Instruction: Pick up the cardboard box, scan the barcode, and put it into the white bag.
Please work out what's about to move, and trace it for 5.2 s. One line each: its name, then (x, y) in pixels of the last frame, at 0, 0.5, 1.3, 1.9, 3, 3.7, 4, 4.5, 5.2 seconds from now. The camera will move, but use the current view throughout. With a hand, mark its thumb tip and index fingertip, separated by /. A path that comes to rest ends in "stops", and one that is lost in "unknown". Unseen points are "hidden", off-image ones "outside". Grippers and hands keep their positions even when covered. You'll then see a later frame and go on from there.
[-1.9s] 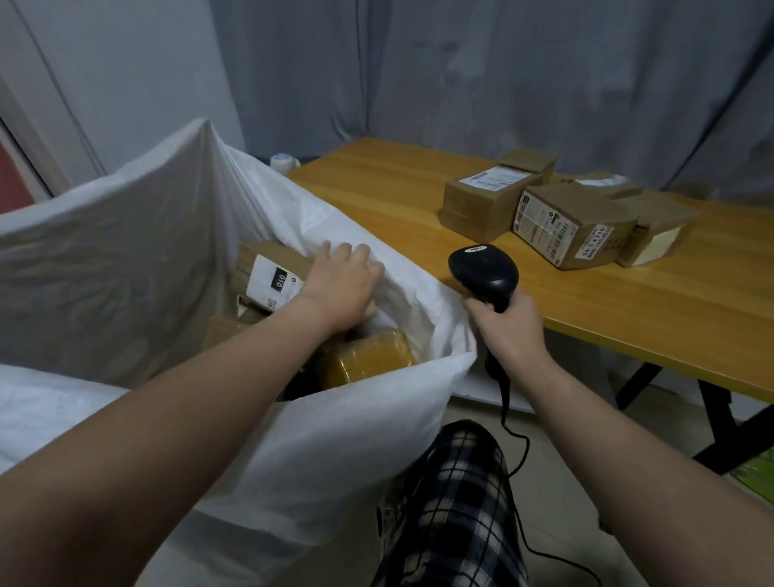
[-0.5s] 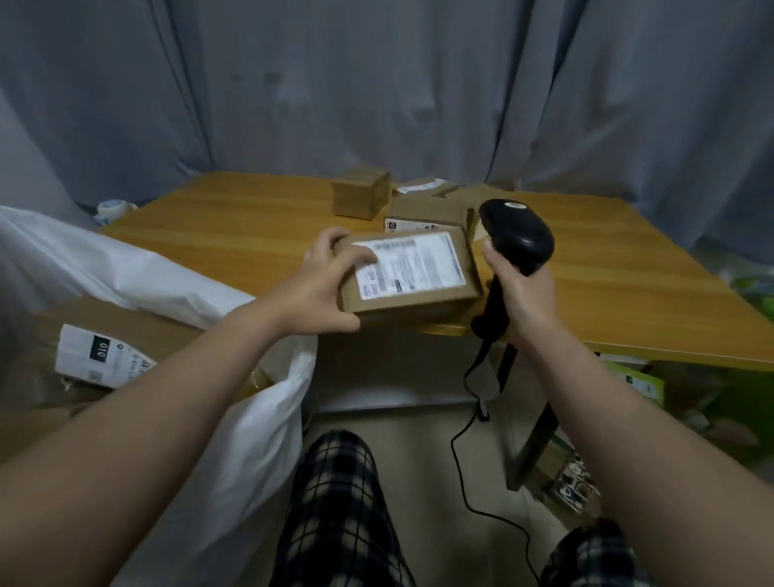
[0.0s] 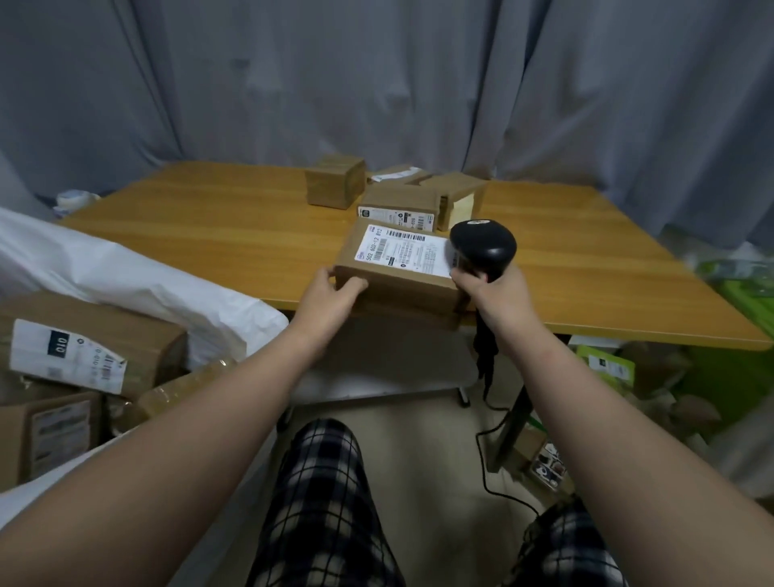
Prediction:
black corded barcode scanner: (484, 264) (487, 285) (466, 298) (465, 304) (292, 304) (311, 303) (395, 265) (472, 256) (479, 262)
large flat cardboard box with printed characters: (399, 271) (402, 227) (391, 245) (395, 246) (67, 365) (90, 386) stops
cardboard box with large white end label: (399, 207) (399, 207) (399, 207) (399, 207) (399, 207) (399, 207) (399, 207) (402, 219) (396, 251)
left hand: (365, 278)/(348, 262) (412, 240)/(345, 177) (397, 263)/(351, 173) (402, 268)/(353, 179) (122, 397)/(134, 315) (226, 300)/(205, 275) (328, 267)/(321, 240) (418, 213)/(407, 173) (405, 257)/(394, 219)
right hand: (451, 267)/(467, 249) (459, 284)/(467, 277) (434, 303)/(441, 294) (433, 311)/(439, 300) (280, 338)/(284, 308) (284, 311)/(295, 308) (374, 265)/(381, 278) (459, 241)/(455, 256) (465, 249)/(459, 259)

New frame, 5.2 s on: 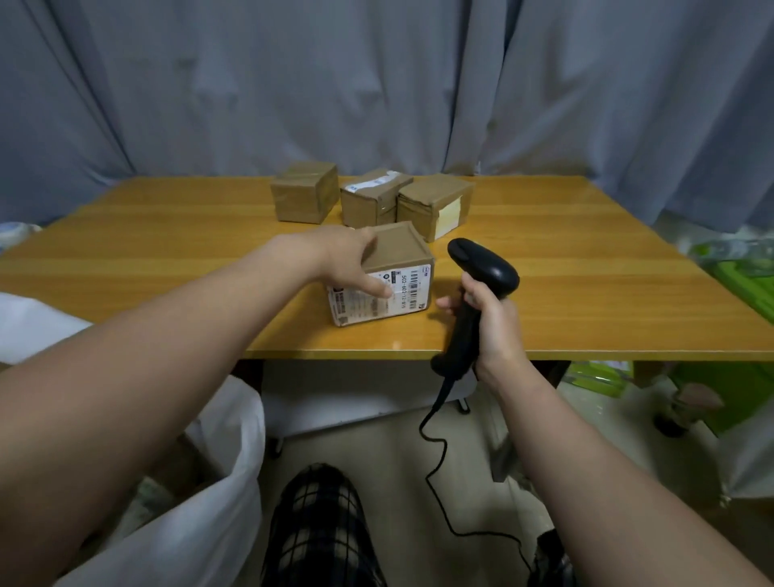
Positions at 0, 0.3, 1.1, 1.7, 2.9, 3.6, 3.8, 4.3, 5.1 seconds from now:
black corded barcode scanner: (476, 288) (474, 303) (489, 302) (486, 337) (374, 328) (178, 359) (178, 358) (300, 271) (379, 217)
cardboard box with large white end label: (380, 274) (375, 280) (365, 280) (352, 288) (271, 293) outside outside outside outside
left hand: (390, 287)/(373, 240) (402, 282)/(382, 225) (372, 301)/(312, 240) (383, 311)/(305, 246) (295, 326)/(206, 237) outside outside (222, 279)/(203, 274) (318, 193)/(291, 176)
right hand: (459, 276)/(453, 283) (456, 288)/(456, 298) (457, 304)/(477, 342) (454, 342)/(461, 375) (340, 341)/(349, 368) (132, 381)/(171, 388) (137, 374)/(165, 382) (270, 262)/(280, 280) (365, 201)/(360, 222)

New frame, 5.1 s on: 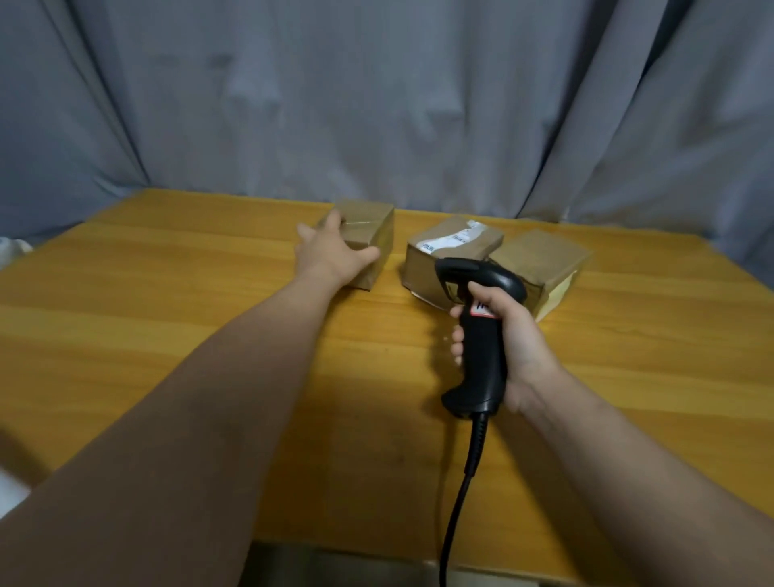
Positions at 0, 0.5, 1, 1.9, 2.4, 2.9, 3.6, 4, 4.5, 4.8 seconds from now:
black corded barcode scanner: (481, 315) (508, 522) hidden hidden outside outside outside hidden outside outside
small taped cardboard box with 032 label: (360, 242) (292, 455) outside (139, 500) (254, 398) (251, 390) (31, 436) outside outside outside
left hand: (377, 247)/(341, 218) (134, 446)/(190, 484) unknown
right hand: (461, 287)/(450, 316) (421, 501)/(436, 500) unknown

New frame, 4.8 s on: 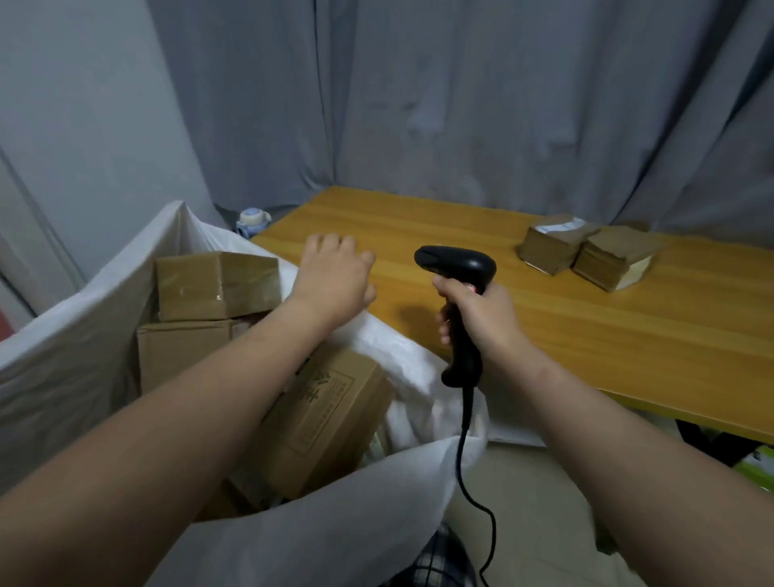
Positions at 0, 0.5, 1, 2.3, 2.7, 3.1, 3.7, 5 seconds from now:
black corded barcode scanner: (462, 288) (668, 311) (654, 316) (713, 374) (715, 375) (719, 372) (714, 374) (618, 391)
small cardboard box with 15H label: (556, 243) (556, 243) (566, 242) (611, 328) (589, 316) (571, 310) (555, 311) (494, 319)
left hand: (374, 277)/(364, 254) (556, 282)/(551, 249) (573, 253)/(561, 224) (578, 332)/(568, 333) (613, 348)/(548, 317) (586, 336)/(531, 308) (571, 335)/(518, 308) (485, 333)/(458, 278)
right hand: (434, 280)/(438, 296) (648, 293)/(640, 307) (637, 302)/(631, 312) (649, 384)/(674, 370) (669, 366)/(679, 394) (669, 363)/(716, 405) (669, 368)/(703, 410) (578, 388)/(583, 391)

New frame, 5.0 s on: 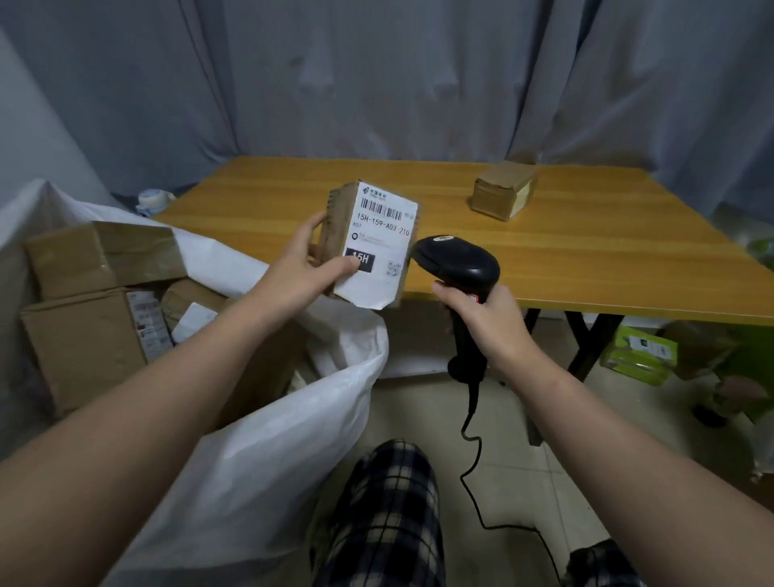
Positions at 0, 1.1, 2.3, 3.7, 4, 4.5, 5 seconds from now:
black corded barcode scanner: (461, 281) (422, 285) (575, 235) (576, 272) (562, 277) (548, 273) (558, 264)
small cardboard box with 15H label: (368, 244) (293, 374) stops
small cardboard box with pale yellow sticker: (503, 190) (503, 190) (509, 193) (487, 261) (473, 250) (462, 307) (447, 234)
left hand: (355, 255)/(331, 213) (359, 281)/(350, 275) (517, 195)/(485, 166) (470, 270)/(458, 224) (461, 247)/(436, 221) (496, 256)/(477, 218) (442, 257)/(412, 244)
right hand: (432, 285)/(436, 287) (398, 310)/(404, 304) (567, 217)/(555, 236) (536, 282)/(536, 257) (516, 286)/(528, 262) (506, 299)/(505, 277) (519, 269)/(526, 273)

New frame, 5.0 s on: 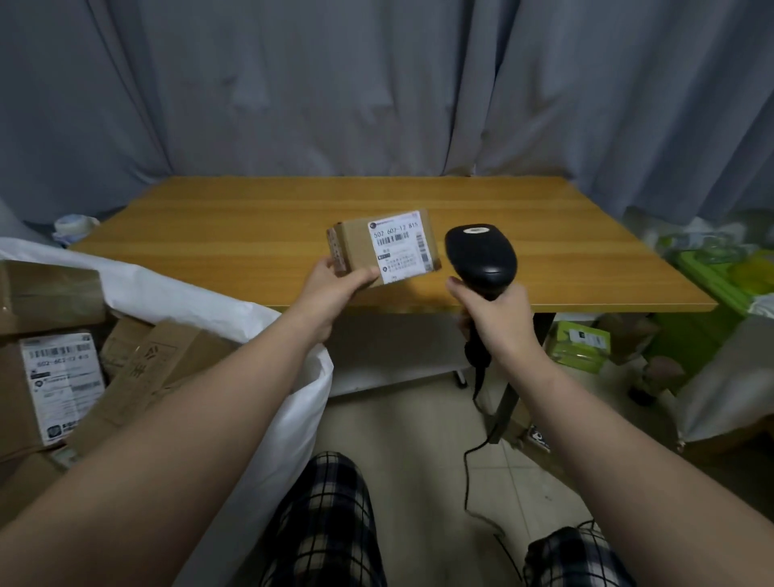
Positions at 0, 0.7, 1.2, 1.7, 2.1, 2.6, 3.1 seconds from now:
black corded barcode scanner: (481, 271) (455, 314) (407, 314) (328, 354) (270, 355) (399, 290) (485, 238)
small cardboard box with pale yellow sticker: (383, 248) (378, 252) (311, 255) outside outside hidden hidden
left hand: (378, 271)/(350, 259) (376, 272)/(335, 254) (300, 270)/(261, 229) (85, 347)/(113, 313) (151, 408)/(108, 374) (296, 301)/(287, 276) (408, 236)/(399, 209)
right hand: (448, 278)/(455, 281) (430, 322)/(437, 338) (380, 329)/(388, 339) (308, 377)/(319, 357) (258, 387)/(273, 358) (372, 285)/(390, 285) (485, 209)/(487, 247)

